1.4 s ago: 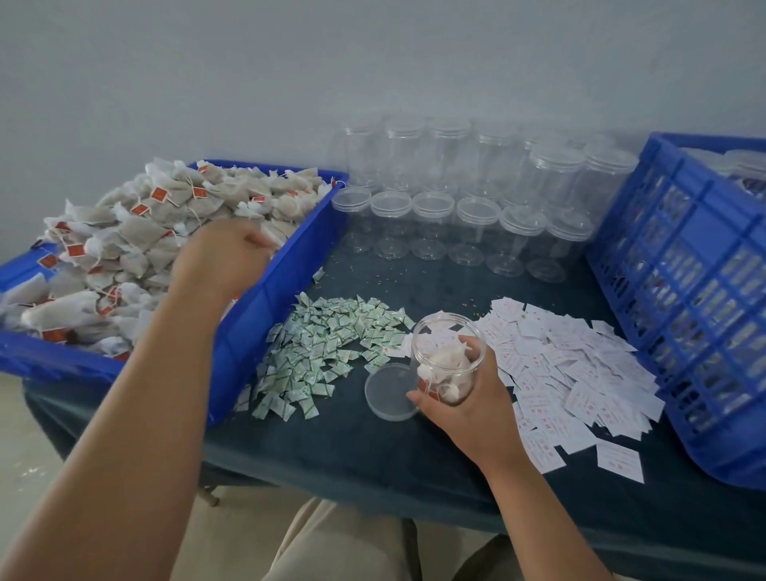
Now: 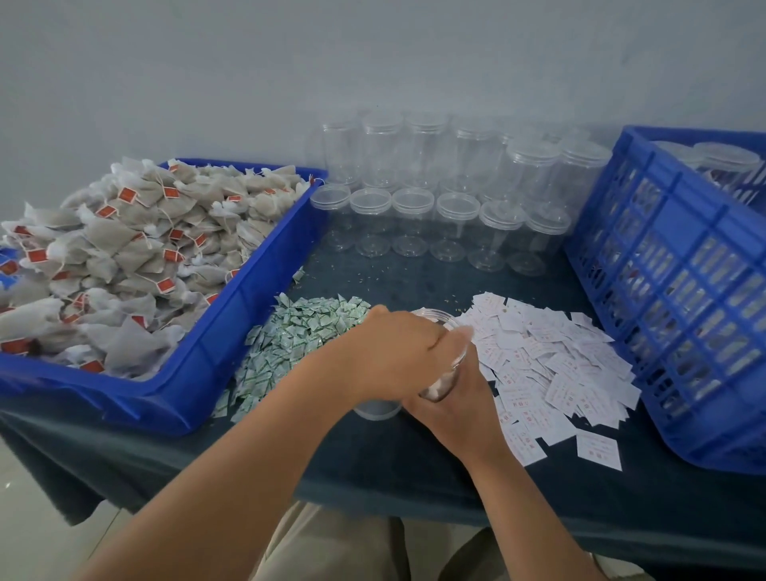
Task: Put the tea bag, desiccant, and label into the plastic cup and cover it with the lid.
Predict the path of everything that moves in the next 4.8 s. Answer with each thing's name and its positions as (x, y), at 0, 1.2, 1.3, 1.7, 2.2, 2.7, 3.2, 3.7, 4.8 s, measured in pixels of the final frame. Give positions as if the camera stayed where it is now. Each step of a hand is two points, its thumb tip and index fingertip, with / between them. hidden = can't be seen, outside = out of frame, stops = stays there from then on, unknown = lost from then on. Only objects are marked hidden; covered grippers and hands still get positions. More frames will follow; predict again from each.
clear plastic cup: (438, 357) (428, 357) (427, 356) (425, 360) (454, 345) (449, 349) (441, 355) (433, 355) (439, 362)
clear round lid: (378, 407) (378, 407) (378, 407) (378, 407) (378, 407) (378, 407) (378, 407) (375, 391) hidden
bunch of white tea bags with orange tags: (440, 381) (427, 369) (426, 369) (424, 372) (451, 358) (446, 363) (439, 373) (433, 371) hidden
white paper label with red print: hidden hidden hidden hidden (404, 342) (395, 319) (433, 322) hidden hidden
left hand: (468, 330)/(429, 370) (328, 308)/(330, 311) (371, 300)/(371, 301) (403, 296)/(407, 303) (406, 334)/(402, 345) (395, 309)/(401, 319) (440, 328)/(429, 361) (383, 399)/(348, 356) (474, 390)/(442, 326)
right hand: (394, 390)/(427, 340) (390, 392)/(440, 331) (389, 393)/(439, 331) (388, 396)/(435, 333) (412, 372)/(469, 327) (408, 376)/(464, 329) (397, 383)/(445, 331) (397, 388)/(449, 330) (404, 389)/(417, 359)

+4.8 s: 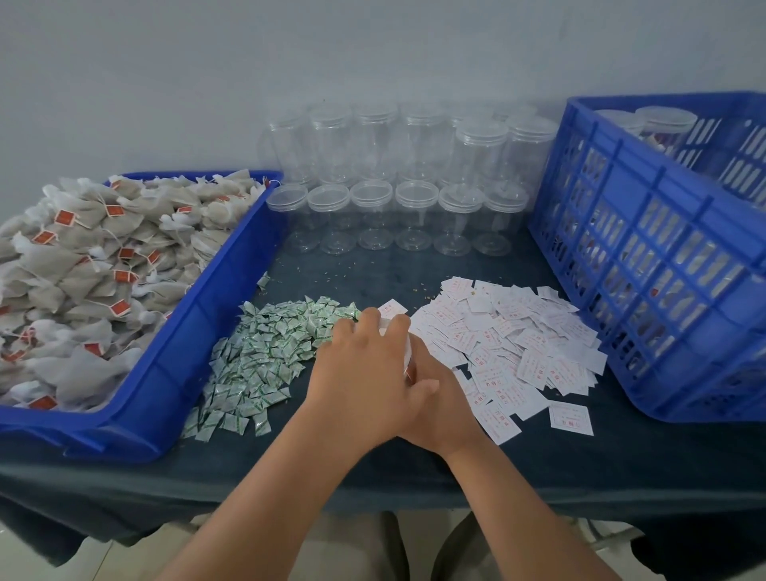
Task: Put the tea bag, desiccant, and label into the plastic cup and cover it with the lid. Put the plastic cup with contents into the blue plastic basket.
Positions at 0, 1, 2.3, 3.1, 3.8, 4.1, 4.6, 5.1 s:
clear plastic cup: (405, 353) (407, 367) (416, 364) (749, 114) (639, 153) (634, 156) (641, 153) (649, 151)
clear round lid: hidden (401, 339) (413, 348) outside (638, 135) (637, 137) (644, 137) (652, 136)
bunch of white tea bags with orange tags: hidden hidden (412, 359) (704, 132) hidden hidden hidden hidden
left hand: (440, 376)/(403, 316) (435, 344)/(416, 307) (417, 374)/(404, 323) outside/(629, 114) outside outside/(761, 204) outside/(754, 196) (494, 294)/(482, 302)
right hand: (373, 384)/(382, 353) (367, 395)/(384, 351) (385, 394)/(412, 309) (731, 104)/outside (626, 164)/(655, 135) (631, 174)/(664, 122) (621, 90)/(636, 77) (472, 235)/(476, 242)

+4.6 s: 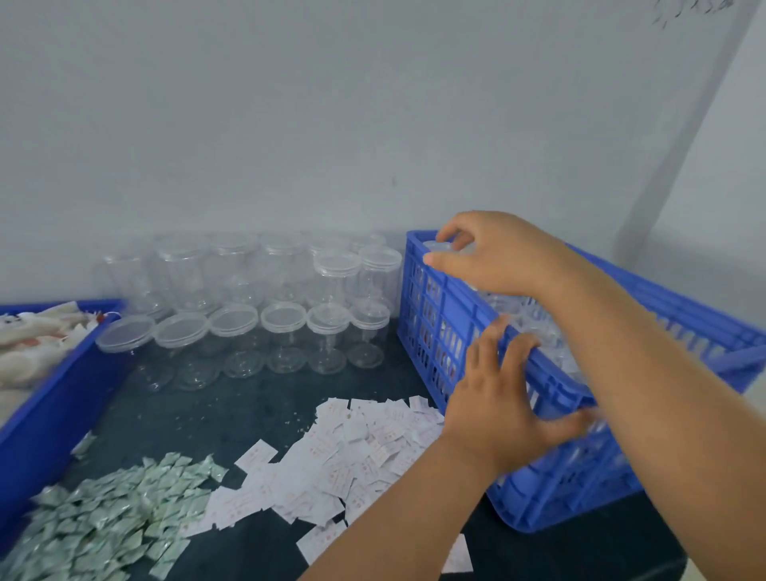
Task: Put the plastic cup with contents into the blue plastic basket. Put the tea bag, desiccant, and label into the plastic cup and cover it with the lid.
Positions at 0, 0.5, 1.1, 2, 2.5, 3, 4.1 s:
clear plastic cup: (336, 285) (336, 285) (336, 285) (280, 417) (291, 489) (269, 507) (249, 529)
clear round lid: (337, 262) (337, 262) (337, 262) (278, 378) (310, 461) (274, 478) (225, 516)
left hand: (589, 409)/(531, 333) (351, 441)/(342, 449) (262, 497)/(234, 533) (260, 490)/(232, 530) (249, 505)/(231, 526) (243, 442)/(244, 404) (254, 525)/(193, 508)
right hand: (425, 255)/(437, 240) (315, 392)/(322, 396) (305, 289)/(334, 248) (244, 413)/(274, 324) (242, 518)/(315, 439) (218, 545)/(268, 461) (200, 567)/(242, 487)

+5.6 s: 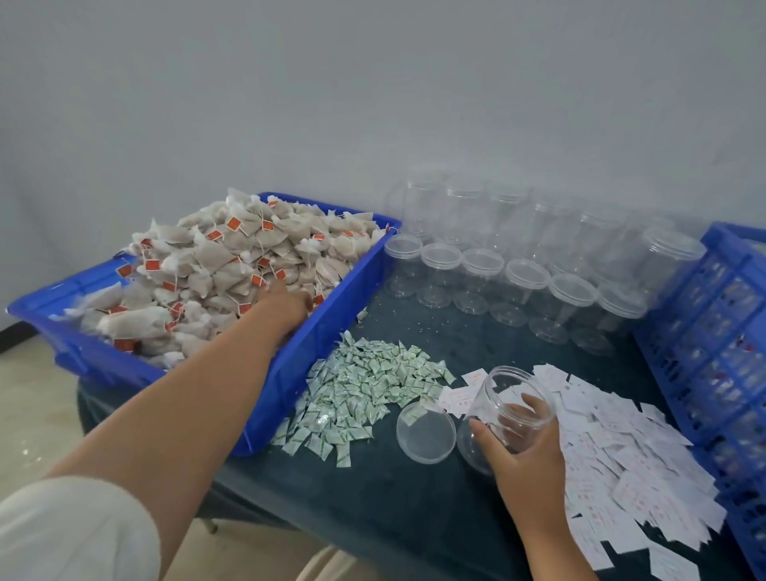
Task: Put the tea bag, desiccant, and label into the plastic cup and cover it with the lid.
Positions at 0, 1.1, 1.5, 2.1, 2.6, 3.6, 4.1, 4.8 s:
bunch of white tea bags with orange tags: hidden (367, 345) (413, 401) (423, 333) (482, 382) (500, 396) (508, 418) (496, 428)
left hand: (293, 313)/(305, 311) (369, 322)/(382, 338) (410, 367)/(414, 372) (418, 308)/(423, 301) (499, 362)/(508, 358) (506, 375)/(516, 369) (514, 376)/(515, 373) (400, 418)/(383, 388)

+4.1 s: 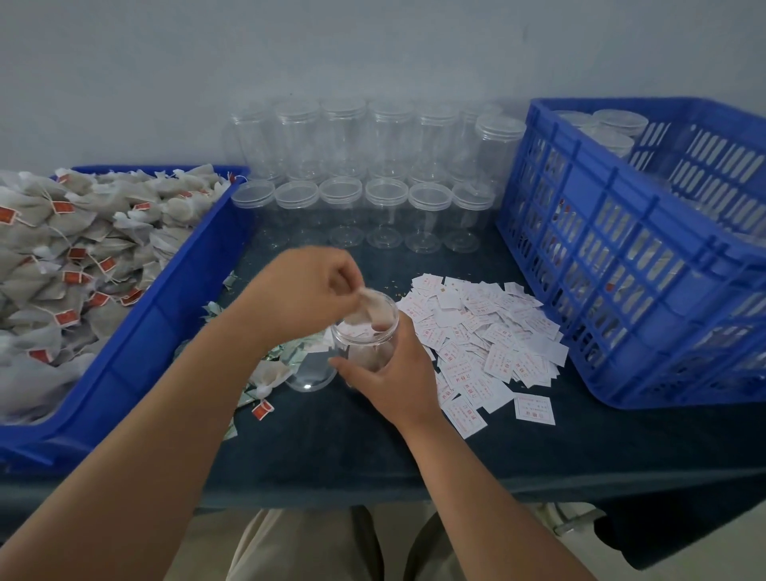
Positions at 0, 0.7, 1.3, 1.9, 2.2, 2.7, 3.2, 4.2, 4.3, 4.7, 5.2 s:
clear plastic cup: (365, 339) (362, 339) (362, 340) (363, 339) (361, 339) (364, 341) (382, 328) (378, 334) stops
clear round lid: (310, 369) (310, 369) (310, 369) (310, 369) (310, 369) (310, 369) (310, 369) (310, 369) (310, 369) (310, 369) (299, 355)
bunch of white tea bags with orange tags: (366, 335) (364, 348) (363, 351) (363, 353) (362, 354) (365, 355) (382, 342) (378, 349) stops
single white tea bag with orange tag: (269, 375) (270, 376) (318, 285) (356, 332) (355, 334) (358, 336) (376, 326) (378, 332) (378, 335) (373, 330) (371, 334)
small green desiccant packet: hidden hidden hidden hidden (228, 343) (362, 335) (395, 322) (394, 327) hidden hidden hidden
white paper label with red print: hidden hidden hidden hidden hidden hidden (345, 324) (366, 309) (371, 312) (374, 322) (370, 324)
left hand: (363, 294)/(363, 291) (284, 371)/(262, 347) (335, 262)/(320, 277) (254, 363)/(246, 353) (248, 328)/(249, 345) (361, 299)/(349, 307) (345, 333)/(337, 335) (382, 315)/(369, 309) (384, 322)/(371, 306) (310, 343)/(288, 336) (295, 347)/(280, 364)
right hand: (332, 359)/(378, 311) (331, 362)/(378, 309) (330, 359)/(375, 315) (331, 362)/(375, 312) (329, 365)/(373, 313) (327, 368)/(375, 311) (343, 349)/(399, 301) (340, 351)/(394, 304) (339, 351)/(393, 304) stops

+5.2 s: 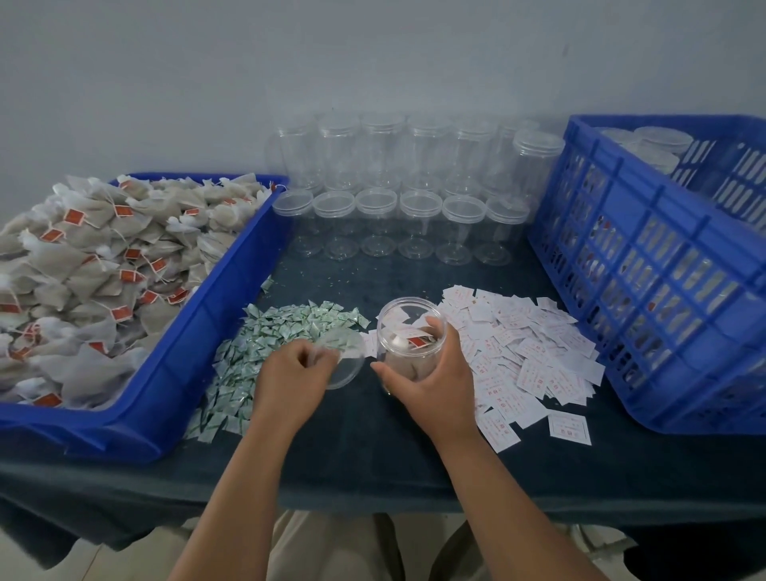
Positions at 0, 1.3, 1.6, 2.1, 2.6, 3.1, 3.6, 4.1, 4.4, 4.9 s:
clear plastic cup: (410, 343) (412, 360) (406, 360) (409, 357) (406, 359) (403, 361) (400, 363) (390, 361) (388, 362) (388, 369)
clear round lid: (335, 358) (409, 341) (406, 338) (411, 339) (408, 341) (405, 343) (402, 345) (392, 339) stops
bunch of white tea bags with orange tags: (410, 357) hidden hidden hidden hidden hidden hidden hidden (389, 373) (386, 382)
left hand: (332, 350)/(317, 367) (455, 360)/(436, 345) (435, 355)/(441, 313) (423, 348)/(430, 341) (444, 332)/(412, 324) (447, 340)/(402, 320) (418, 365)/(442, 341) (431, 368)/(386, 278) (398, 356)/(379, 306) (347, 320)/(390, 321)
right hand: (375, 365)/(425, 316) (374, 374)/(392, 337) (371, 376)/(386, 352) (367, 383)/(387, 337) (387, 367)/(393, 353) (381, 369)/(393, 344) (364, 380)/(379, 343) (366, 385)/(385, 329) (368, 386)/(387, 331) (367, 375)/(420, 282)

